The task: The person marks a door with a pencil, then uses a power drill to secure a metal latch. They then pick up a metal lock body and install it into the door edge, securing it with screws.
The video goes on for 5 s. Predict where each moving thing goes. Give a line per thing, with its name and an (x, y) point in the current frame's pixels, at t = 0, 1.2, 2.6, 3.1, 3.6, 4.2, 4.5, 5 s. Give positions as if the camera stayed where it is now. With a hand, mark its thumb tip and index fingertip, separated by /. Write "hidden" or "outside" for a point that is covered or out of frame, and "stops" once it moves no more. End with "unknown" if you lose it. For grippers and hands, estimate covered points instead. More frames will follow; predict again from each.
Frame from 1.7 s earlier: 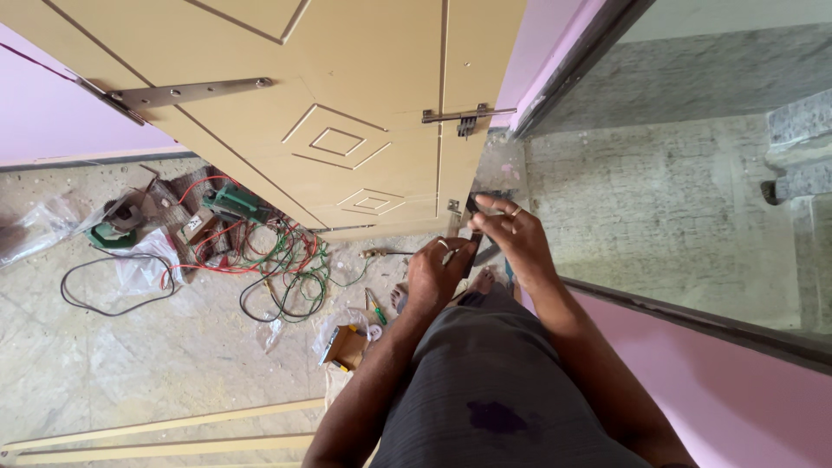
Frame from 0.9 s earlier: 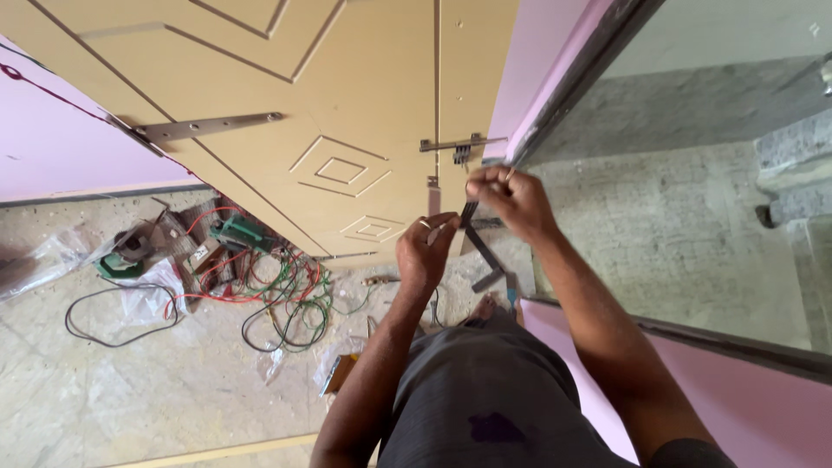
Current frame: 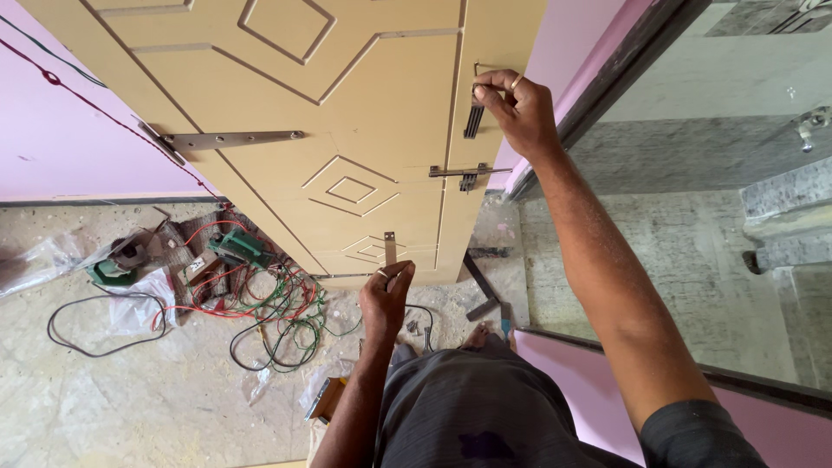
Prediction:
ribbed metal door handle: (476, 114) (476, 99) (470, 98) (466, 103) stops
ribbed metal door handle: (390, 252) (390, 253) (450, 95) (444, 95) (447, 93) (412, 180) (391, 232) (400, 262)
left hand: (409, 269)/(405, 265) (409, 269)/(405, 265) (467, 109)/(449, 108) (460, 107)/(448, 111) (461, 109)/(450, 111) (403, 154)/(417, 161) (399, 220)/(417, 210) (400, 251)/(419, 234)
right hand: (478, 91)/(477, 84) (486, 65)/(496, 67) (477, 165)/(470, 159) (470, 160)/(464, 155) (465, 154)/(461, 145) (473, 142)/(481, 146) (466, 218)/(459, 216) (428, 272)/(425, 261)

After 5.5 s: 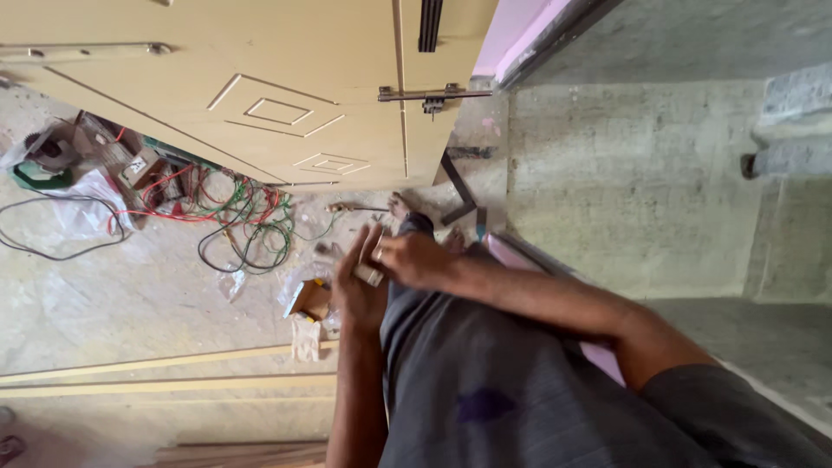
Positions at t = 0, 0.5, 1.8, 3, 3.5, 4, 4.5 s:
ribbed metal door handle: (368, 266) (392, 192) outside (416, 85) (411, 162) (419, 168) (417, 168)
beige wooden door: (273, 72) (273, 72) outside (240, 307) (277, 349) (309, 361) (318, 359)
left hand: (363, 254)/(368, 228) (407, 191)/(407, 193) outside (464, 148)/(425, 176) (472, 171)/(454, 186) (477, 176)/(456, 192) (480, 175)/(458, 192)
right hand: (378, 267)/(384, 258) (491, 160)/(480, 164) outside (377, 63)/(423, 94) (392, 142)/(420, 151) stops

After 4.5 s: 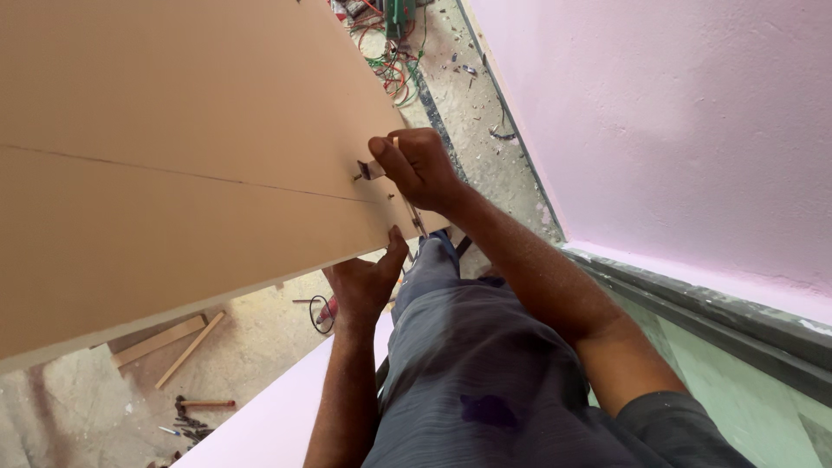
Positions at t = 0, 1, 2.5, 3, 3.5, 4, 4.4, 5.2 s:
beige wooden door: (189, 156) (192, 169) (194, 172) (201, 181) (201, 174) (202, 180) (202, 174) (209, 175)
right hand: (376, 141)/(398, 171) (373, 144)/(402, 172) (361, 152)/(374, 181) (409, 192)/(402, 174) (397, 207)/(393, 187) (401, 200)/(398, 179) (386, 199)/(386, 176) (391, 198)/(382, 176)

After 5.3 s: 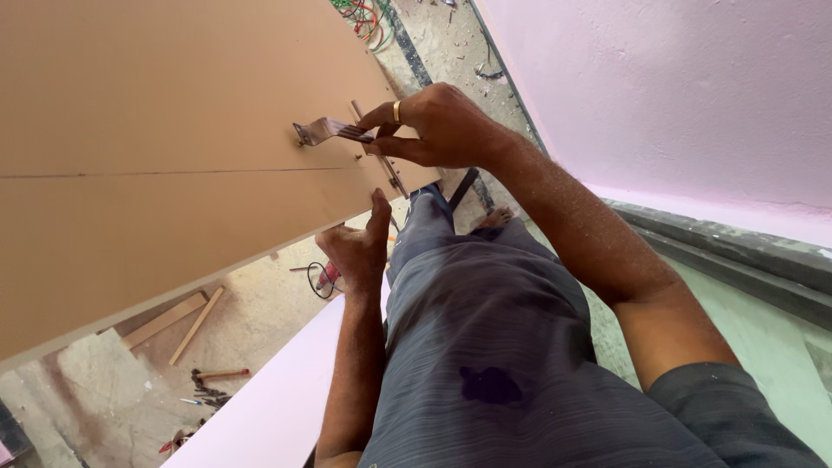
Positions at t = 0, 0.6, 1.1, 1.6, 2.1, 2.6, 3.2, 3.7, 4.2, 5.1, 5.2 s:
ribbed metal door handle: (339, 130) (329, 133) (321, 135) (304, 154) (282, 161) stops
beige wooden door: (169, 149) (174, 152) (160, 149) (162, 165) (153, 158) (164, 159) (138, 153) (139, 150) (139, 153) (131, 150) (132, 149)
left hand: (379, 191)/(360, 190) (382, 191)/(363, 186) (389, 175)/(349, 165) (369, 162)/(330, 161) (359, 170)/(338, 171) (357, 173)/(343, 175) (358, 170)/(342, 172) (358, 171)/(344, 175) (358, 171)/(337, 168) stops
right hand: (373, 151)/(362, 126) (367, 151)/(354, 131) (375, 152)/(359, 135) (375, 153)/(355, 135) (389, 134)/(373, 115) (475, 121)/(454, 117) (435, 97)/(411, 106) (416, 122)/(402, 117) (329, 134)/(353, 122) (320, 145)/(330, 130) (321, 145)/(329, 131)

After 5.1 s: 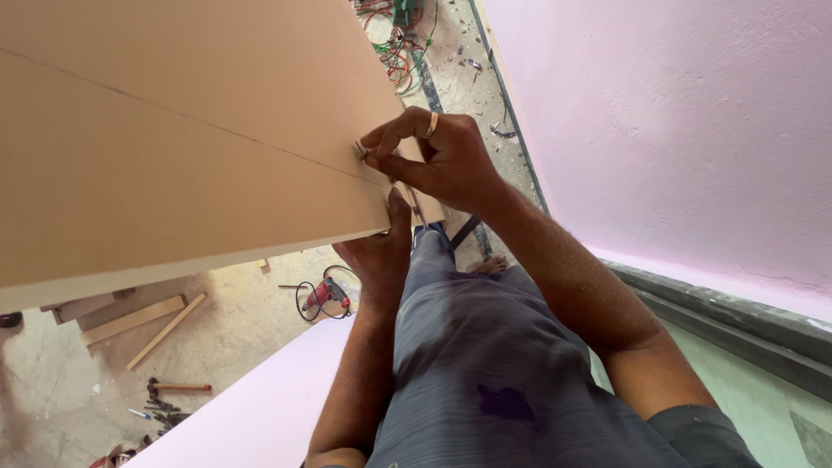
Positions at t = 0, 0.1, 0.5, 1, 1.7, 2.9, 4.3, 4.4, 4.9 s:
beige wooden door: (195, 137) (196, 136) (195, 137) (196, 139) (197, 140) (205, 140) (207, 137) (204, 138) (209, 147)
left hand: (395, 191)/(375, 182) (395, 191)/(373, 184) (394, 191)/(376, 185) (393, 192)/(375, 185) (395, 191)/(377, 188) (392, 190)/(379, 193) (397, 195)/(372, 190) (401, 198)/(375, 192) (405, 211)/(384, 206)
right hand: (371, 159)/(383, 148) (371, 160)/(381, 148) (372, 158)/(386, 151) (372, 161)/(380, 149) (377, 144)/(374, 134) (374, 145)/(373, 147) (429, 98)/(418, 104) (457, 114)/(452, 117) (448, 185)/(429, 179)

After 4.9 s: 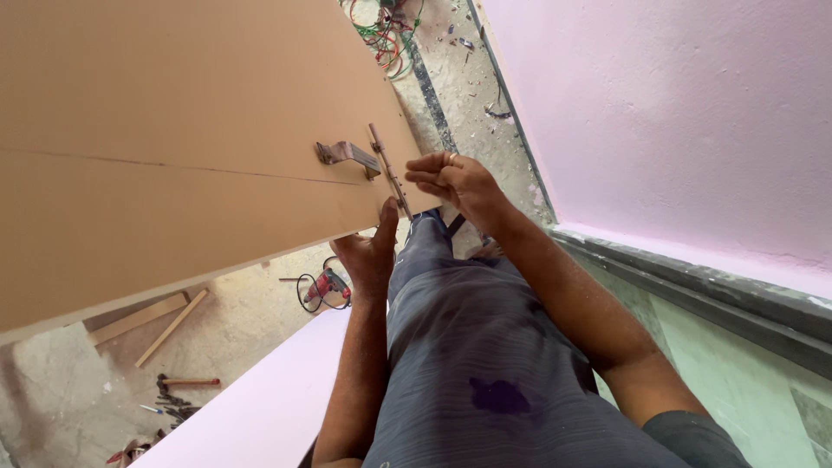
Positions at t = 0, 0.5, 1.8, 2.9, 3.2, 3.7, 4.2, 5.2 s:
beige wooden door: (182, 143) (183, 149) (181, 153) (185, 161) stops
right hand: (438, 172)/(418, 166) (405, 169)/(390, 162) (389, 179)/(382, 171) (390, 178)/(382, 169) (391, 180)/(384, 170) (392, 179)/(385, 171) (396, 185)/(389, 176) (390, 181)/(382, 171)

